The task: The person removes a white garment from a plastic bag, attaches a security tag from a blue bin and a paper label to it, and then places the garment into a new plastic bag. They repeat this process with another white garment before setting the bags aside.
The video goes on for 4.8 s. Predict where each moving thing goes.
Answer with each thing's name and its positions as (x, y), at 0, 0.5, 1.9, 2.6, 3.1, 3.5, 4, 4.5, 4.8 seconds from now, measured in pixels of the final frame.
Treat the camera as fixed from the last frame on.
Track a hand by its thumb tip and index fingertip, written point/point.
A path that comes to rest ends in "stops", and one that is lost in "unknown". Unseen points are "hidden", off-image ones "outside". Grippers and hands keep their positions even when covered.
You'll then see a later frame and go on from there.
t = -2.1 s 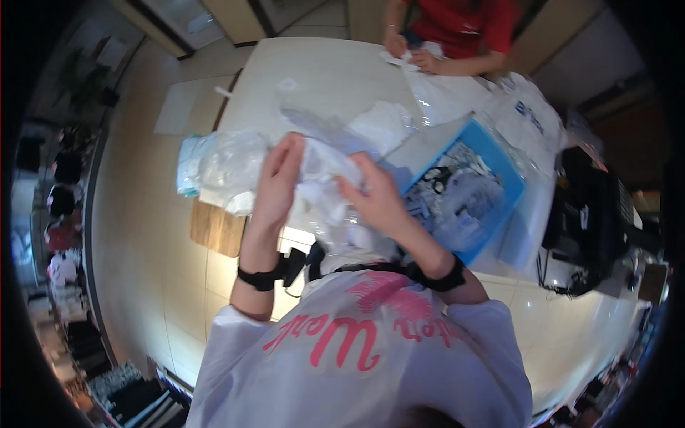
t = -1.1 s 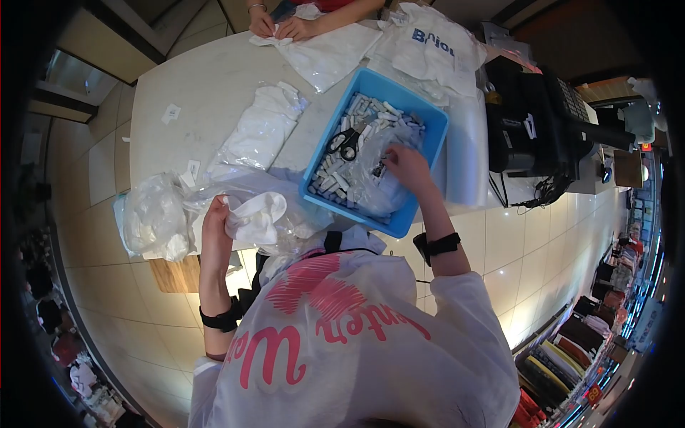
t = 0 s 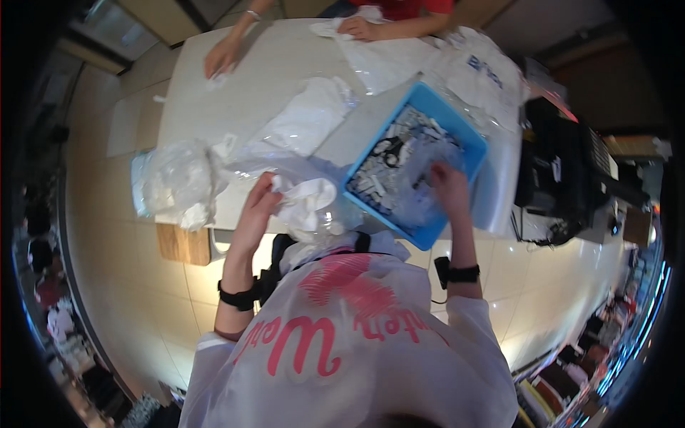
white Bonjour shirt in clear plastic bag: (300, 196) (290, 211) (282, 188) (278, 186) (300, 171) (296, 179) (305, 209) (307, 217) (308, 222)
white paper barcode label: hidden hidden hidden hidden (215, 152) (226, 177) (272, 192) (280, 192) (283, 199)
left hand: (277, 195)/(284, 177) (275, 180)/(281, 185) (268, 184)/(266, 179) (225, 160)/(213, 153) (223, 160)/(211, 147) (216, 186)/(218, 182) (275, 206)/(258, 177) (274, 198)/(271, 182) (270, 195)/(280, 183)
right hand: (434, 174)/(433, 168) (291, 216)/(287, 208) (280, 183)/(286, 164) (308, 189)/(303, 179) (348, 188)/(346, 181) (335, 196)/(333, 189) (326, 215)/(318, 200) (323, 221)/(314, 208) (320, 218)/(313, 208)

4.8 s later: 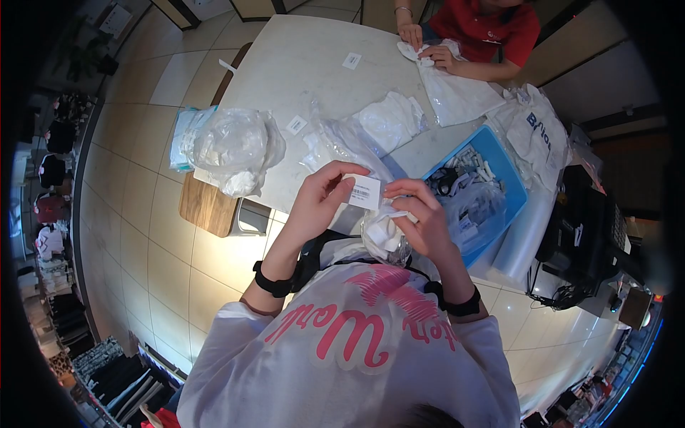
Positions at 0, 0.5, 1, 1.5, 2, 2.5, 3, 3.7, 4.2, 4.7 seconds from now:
white Bonjour shirt in clear plastic bag: (380, 219) (375, 230) (374, 228) (370, 221) (369, 216) (377, 204) (375, 205) (364, 194) stops
white paper barcode label: (364, 192) (374, 212) (381, 214) hidden hidden hidden hidden hidden hidden hidden
gray security tag: hidden hidden hidden hidden hidden hidden hidden (393, 202) (389, 209) (382, 212)
left hand: (353, 184)/(365, 177) (370, 200)/(375, 196) (372, 209)/(377, 195) (366, 213)/(372, 200) (359, 217)/(358, 207) (357, 221)/(357, 213) (358, 224)/(362, 218) (363, 227)/(366, 219) stops
right hand: (390, 219)/(390, 208) (392, 222)/(385, 213) (389, 221)/(384, 210) (388, 223)/(379, 213) (381, 224)/(384, 212) (413, 208)/(413, 193) (430, 196)/(425, 192) (395, 214)/(391, 196) (393, 222)/(388, 204) (390, 223)/(385, 209)

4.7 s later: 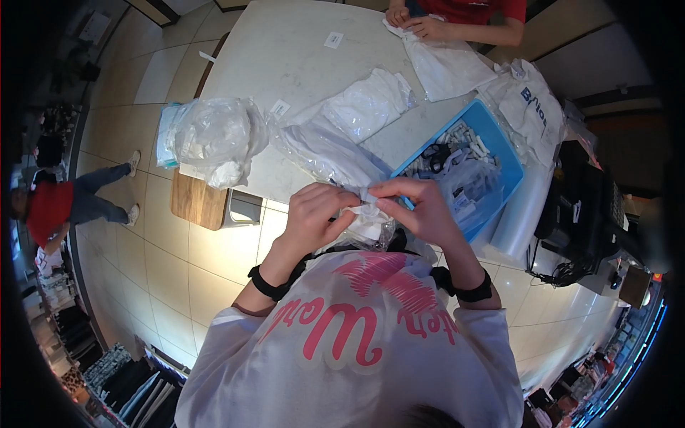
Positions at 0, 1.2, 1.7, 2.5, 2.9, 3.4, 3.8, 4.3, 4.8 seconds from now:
white Bonjour shirt in clear plastic bag: (348, 177) (369, 176) (368, 174) (432, 140) (524, 156) (576, 265) (586, 279) (548, 104) (536, 106)
left hand: (353, 209)/(353, 202) (349, 168)/(353, 157) (355, 151)/(350, 144) (360, 122)/(352, 108) (444, 147)/(452, 111) (509, 239)/(516, 212) (458, 213)/(468, 200) (344, 160)/(348, 152) (338, 132)/(327, 110)
right hand: (380, 206)/(374, 191) (390, 225)/(388, 213) (393, 191)/(400, 174) (552, 116)/(543, 109) (592, 249)/(636, 196) (602, 307)/(609, 289) (610, 264)/(607, 255) (580, 127)/(575, 123) (558, 134)/(568, 131)

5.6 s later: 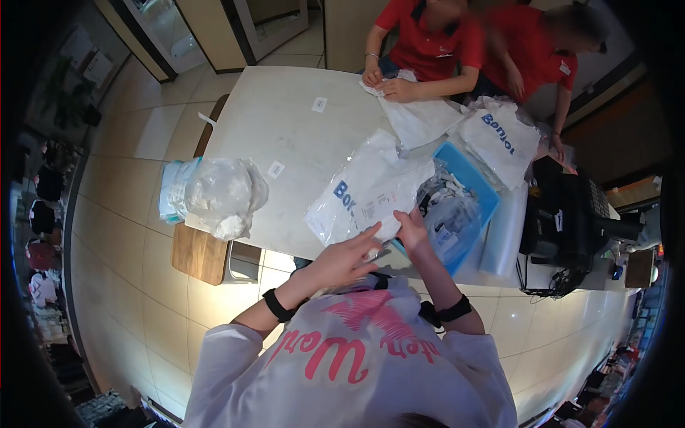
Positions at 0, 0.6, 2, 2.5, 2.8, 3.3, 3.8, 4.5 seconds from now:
white Bonjour shirt in clear plastic bag: (369, 193) (360, 211) (338, 217) (308, 203) (333, 196) (322, 198) (311, 213) (294, 231)
left hand: (372, 266)/(377, 253) (292, 181)/(303, 179) (311, 160)/(349, 175) (334, 188)/(318, 169) (318, 186)/(320, 179) (324, 224)/(332, 213) (298, 258)/(302, 253) (292, 264)/(297, 258)
right hand: (394, 210)/(400, 191) (421, 197)/(418, 179) (400, 214)/(371, 221) (358, 143)/(376, 145) (362, 181)/(374, 185) (357, 215)/(360, 214) (324, 248)/(329, 248) (327, 260)/(331, 259)

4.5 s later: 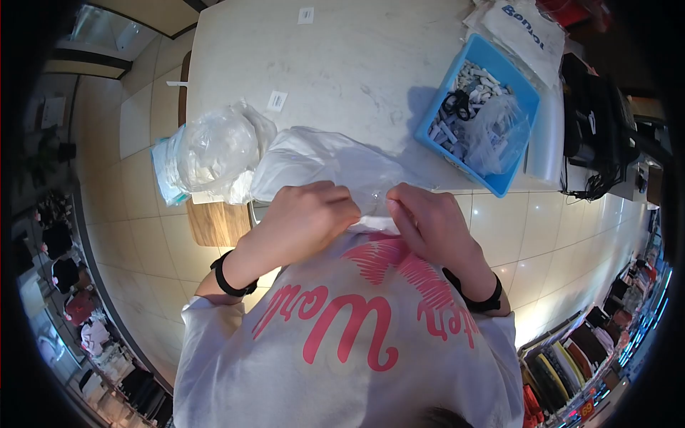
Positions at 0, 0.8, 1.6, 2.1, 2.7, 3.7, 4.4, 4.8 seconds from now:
white Bonjour shirt in clear plastic bag: (337, 177) (406, 195) (410, 141) (401, 125) (411, 117) (379, 138) (385, 166) (387, 157)
left hand: (346, 221)/(350, 211) (428, 162)/(419, 144) (397, 105)/(395, 96) (343, 22)/(346, 26) (413, 60)/(390, 33) (388, 102)/(382, 80) (409, 112)/(403, 116) (393, 125)/(383, 124)
right hand: (394, 206)/(399, 204) (413, 178)/(421, 176) (412, 80)/(425, 104) (418, 82)/(430, 84) (434, 20)/(431, 32) (419, 64)/(416, 73) (417, 129)/(429, 130) (429, 103)/(426, 120)

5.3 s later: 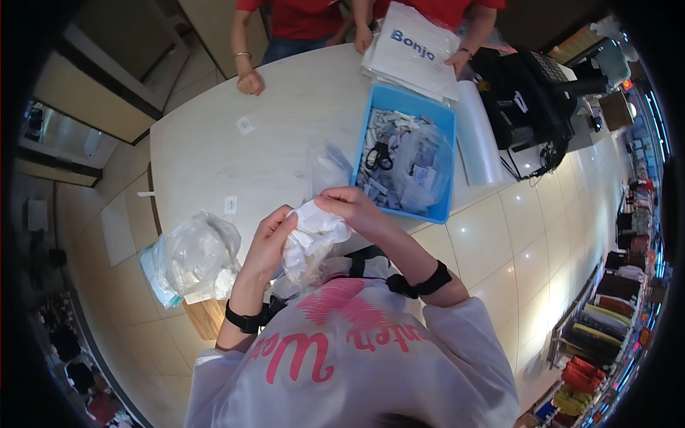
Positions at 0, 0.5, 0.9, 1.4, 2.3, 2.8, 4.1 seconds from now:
white Bonjour shirt in clear plastic bag: (316, 230) (315, 218) (314, 220) (314, 222) (322, 229) (322, 246) (327, 240)
right hand: (320, 196)/(317, 210) (419, 162)/(422, 156) (413, 169)/(416, 163) (420, 163)/(419, 161) (308, 265)/(307, 258) (327, 223)/(325, 217) (341, 227)/(340, 219)

